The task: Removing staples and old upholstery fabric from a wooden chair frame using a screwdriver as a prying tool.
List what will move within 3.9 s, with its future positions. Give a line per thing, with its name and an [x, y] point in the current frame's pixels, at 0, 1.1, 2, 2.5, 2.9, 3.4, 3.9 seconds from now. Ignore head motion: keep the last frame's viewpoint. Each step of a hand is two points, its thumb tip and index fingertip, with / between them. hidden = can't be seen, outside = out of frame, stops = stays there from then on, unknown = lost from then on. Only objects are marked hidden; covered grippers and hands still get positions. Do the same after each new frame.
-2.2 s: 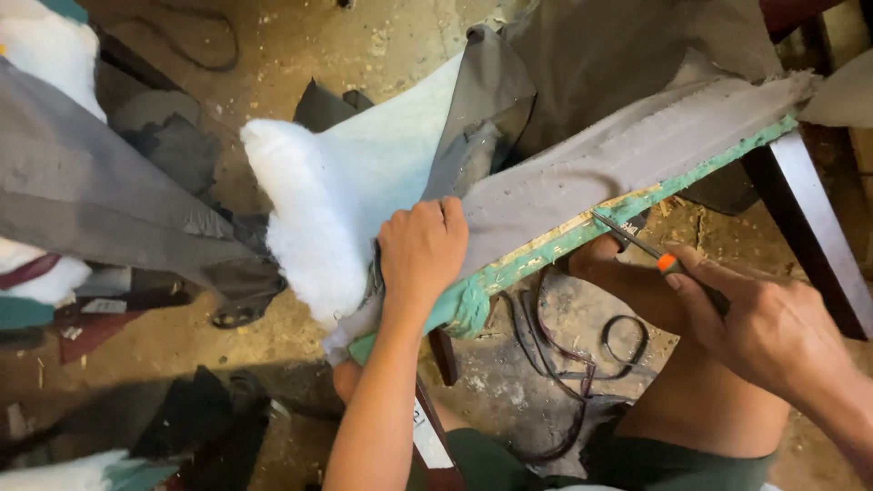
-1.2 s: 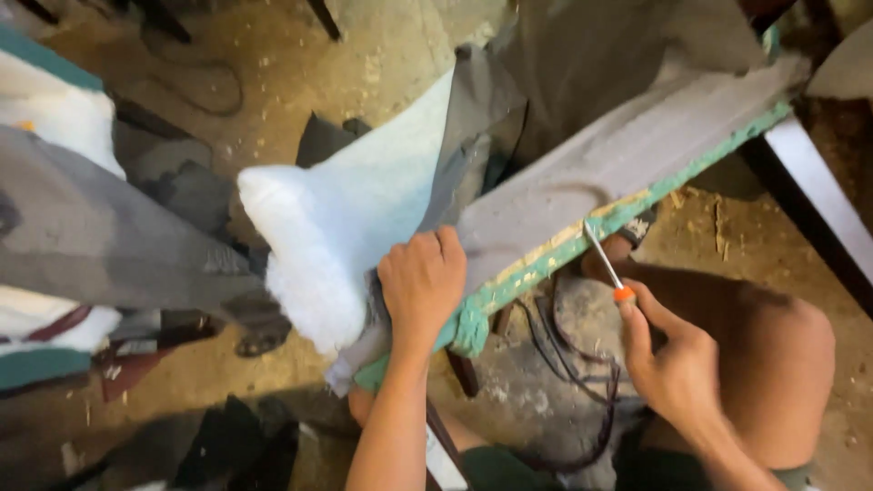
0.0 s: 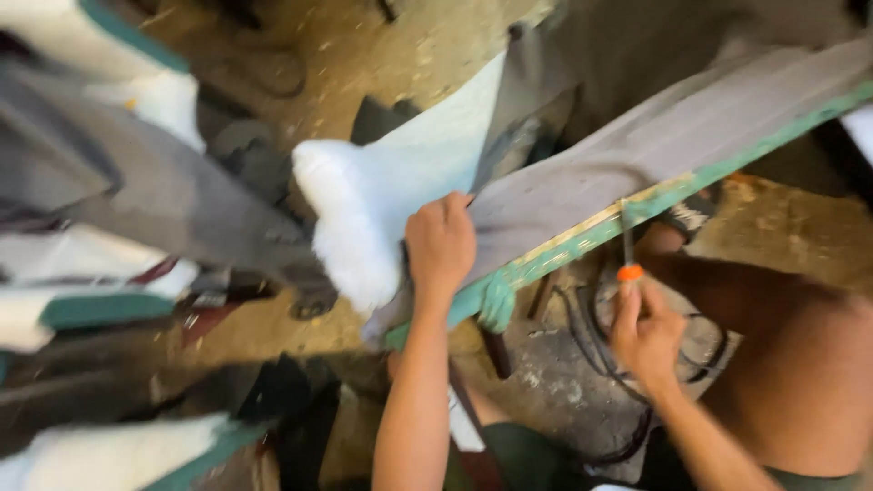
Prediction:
screwdriver with orange and grey handle: [630, 274] [589, 311] [576, 302] [590, 307] [590, 301] [581, 304] [626, 360]
wooden chair with grey fabric, green edging and white padding: [600, 177] [582, 176] [582, 176] [582, 176] [582, 176] [582, 176] [660, 157]
left hand: [454, 193]/[464, 208] [513, 259]/[519, 255] [488, 222]/[485, 211] [502, 233]/[510, 219] [510, 247]/[536, 227] [520, 246]/[533, 218] [642, 235]/[635, 231]
right hand: [630, 282]/[626, 283] [592, 330]/[595, 292] [582, 286]/[573, 329] [605, 305]/[569, 324] [604, 298]/[571, 316] [587, 319]/[593, 297] [770, 246]/[775, 272]

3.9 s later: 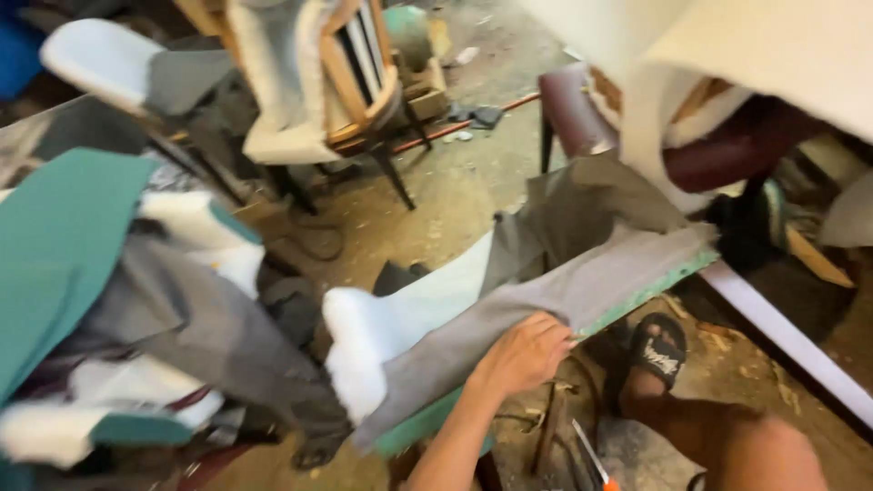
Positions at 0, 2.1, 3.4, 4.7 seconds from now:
screwdriver with orange and grey handle: [608, 483] [614, 292] [538, 246] [550, 251]
wooden chair with grey fabric, green edging and white padding: [566, 286] [485, 316] [490, 303] [491, 306]
left hand: [570, 345]/[566, 342] [472, 409]/[447, 398] [470, 384]/[462, 374] [446, 378]/[447, 386]
right hand: [700, 361]/[721, 388] [589, 364]/[606, 354] [516, 263]/[530, 270] [524, 265]/[537, 273]

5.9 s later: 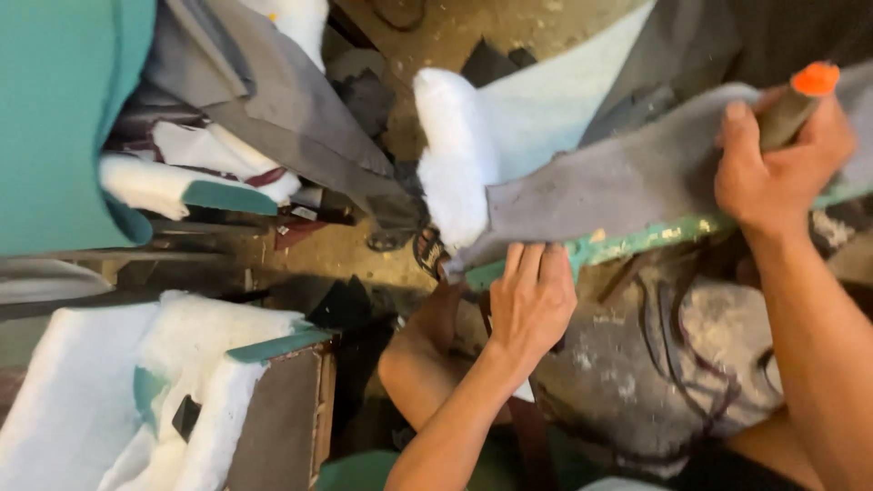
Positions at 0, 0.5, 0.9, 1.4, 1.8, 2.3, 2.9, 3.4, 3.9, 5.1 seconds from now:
screwdriver with orange and grey handle: [814, 82] [823, 80] [825, 79] [798, 108] [824, 79] [790, 114] hidden hidden hidden [468, 214]
wooden chair with grey fabric, green edging and white padding: [668, 164] [666, 165] [678, 166] [656, 163] [667, 170] [656, 169] [645, 174] [630, 192] [612, 197] [602, 195]
left hand: [554, 249]/[556, 267] [536, 266]/[567, 245] [574, 267]/[564, 261] [572, 267]/[536, 255] [532, 263]/[545, 256] [527, 270]/[519, 284] [521, 270]/[523, 282] [518, 291]/[518, 288] [470, 285]/[472, 279] [465, 281]/[466, 286]
right hand: [747, 105]/[756, 124] [751, 100]/[764, 113] [749, 99]/[757, 120] [763, 93]/[756, 110] [743, 104]/[760, 115] [754, 97]/[754, 110] [760, 101]/[734, 144] unknown

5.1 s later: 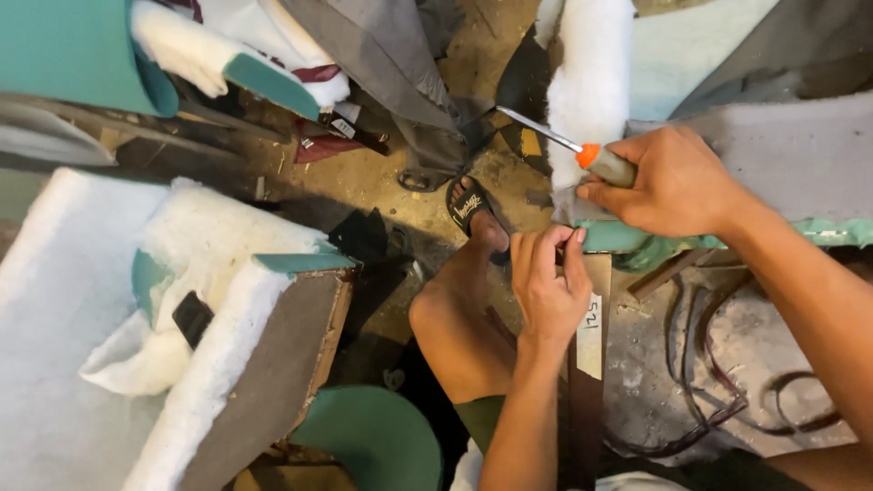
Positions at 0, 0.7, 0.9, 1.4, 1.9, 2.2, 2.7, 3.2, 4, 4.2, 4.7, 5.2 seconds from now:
screwdriver with orange and grey handle: [589, 157] [585, 153] [586, 157] [585, 155] [587, 155] [584, 156] [605, 131] [823, 251] [710, 290] [715, 285] [681, 301] [727, 308]
wooden chair with grey fabric, green edging and white padding: [798, 161] [813, 151] [817, 157] [820, 149] [833, 146] [843, 148] [860, 147] [842, 144] [806, 140] [807, 141] [805, 152] [802, 140]
left hand: [577, 231]/[573, 237] [595, 223]/[602, 219] [596, 228]/[595, 226] [625, 230]/[625, 233] [631, 228]/[626, 223] [674, 227]/[663, 224] [657, 223]/[650, 223] [653, 209]/[646, 218] [650, 223]/[636, 228] [628, 221]/[580, 236] [620, 231]/[566, 211] [644, 221]/[648, 214]
right hand: [583, 190]/[643, 196] [587, 188]/[618, 190] [586, 191]/[624, 195] [588, 190]/[619, 194] [588, 192]/[619, 192] [588, 192]/[623, 196] [597, 180]/[623, 185] [826, 286]/[801, 242] [725, 324]/[723, 274] [727, 320]/[723, 264] [686, 312]/[694, 285] [731, 351]/[748, 307]

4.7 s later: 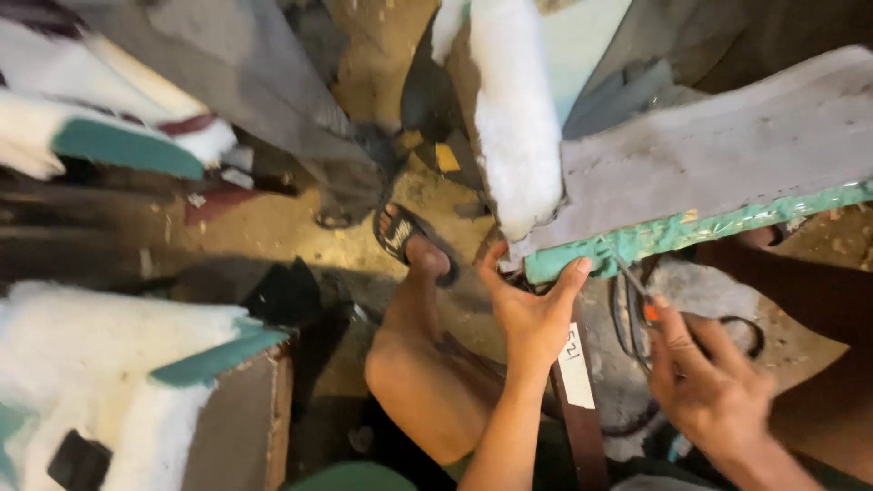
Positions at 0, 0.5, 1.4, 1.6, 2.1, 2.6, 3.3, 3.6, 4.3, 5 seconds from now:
screwdriver with orange and grey handle: [652, 312] [696, 310] [670, 309] [635, 316] [628, 307] [628, 303] [607, 289] [685, 363] [712, 298] [707, 289]
wooden chair with grey fabric, green edging and white padding: [737, 147] [742, 141] [725, 143] [721, 148] [741, 146] [766, 144] [750, 146] [750, 152] [751, 150] [719, 154]
left hand: [579, 257]/[513, 240] [603, 245]/[608, 238] [580, 248]/[504, 236] [581, 246]/[504, 237] [598, 245]/[518, 227] [597, 247]/[511, 229] [601, 242]/[519, 223] [583, 247]/[479, 235] [582, 251]/[502, 233] [571, 248]/[507, 246]
right hand: [659, 321]/[661, 295] [713, 353]/[716, 305] [692, 338]/[679, 303] [646, 338]/[651, 307] [653, 304]/[636, 331] [666, 321]/[618, 310] [630, 283]/[596, 315] [698, 380]/[679, 361] [741, 335]/[742, 287] [713, 408]/[708, 289]

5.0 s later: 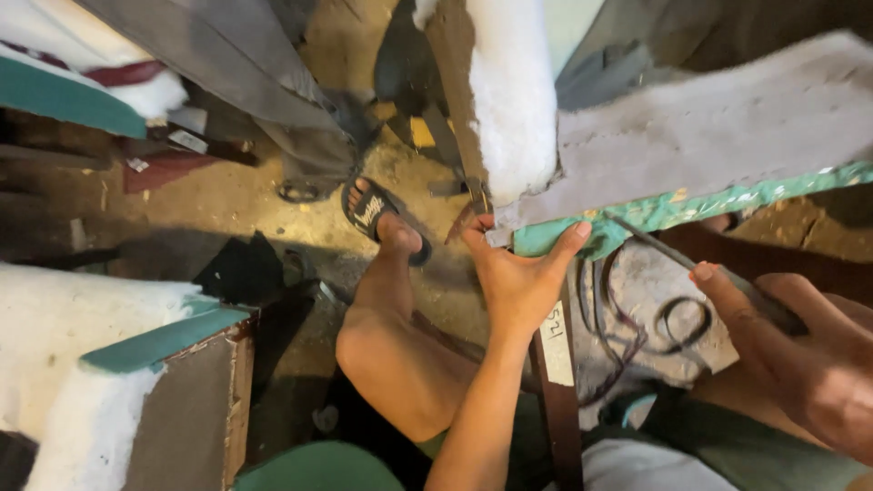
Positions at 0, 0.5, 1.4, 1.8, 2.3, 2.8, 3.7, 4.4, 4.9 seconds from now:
screwdriver with orange and grey handle: [704, 273] [661, 285] [677, 279] [700, 280] [669, 286] [632, 280] [674, 266] [612, 276] [764, 371]
wooden chair with grey fabric, green edging and white padding: [737, 131] [746, 116] [740, 124] [743, 126] [751, 121] [739, 137] [744, 124] [740, 130] [836, 129]
left hand: [575, 224]/[502, 222] [585, 224]/[478, 211] [588, 218]/[457, 224] [586, 219]/[458, 231] [593, 220]/[460, 231] [592, 221]/[451, 232] [593, 218]/[459, 223] [593, 224]/[497, 204] [709, 384]/[725, 370]
right hand: [699, 390]/[708, 272] [675, 311]/[670, 287] [698, 302]/[697, 274] [727, 317]/[709, 274] [674, 312]/[685, 282] [649, 288]/[625, 271] [692, 295]/[688, 253] [627, 266]/[599, 284] [775, 378]/[733, 358]

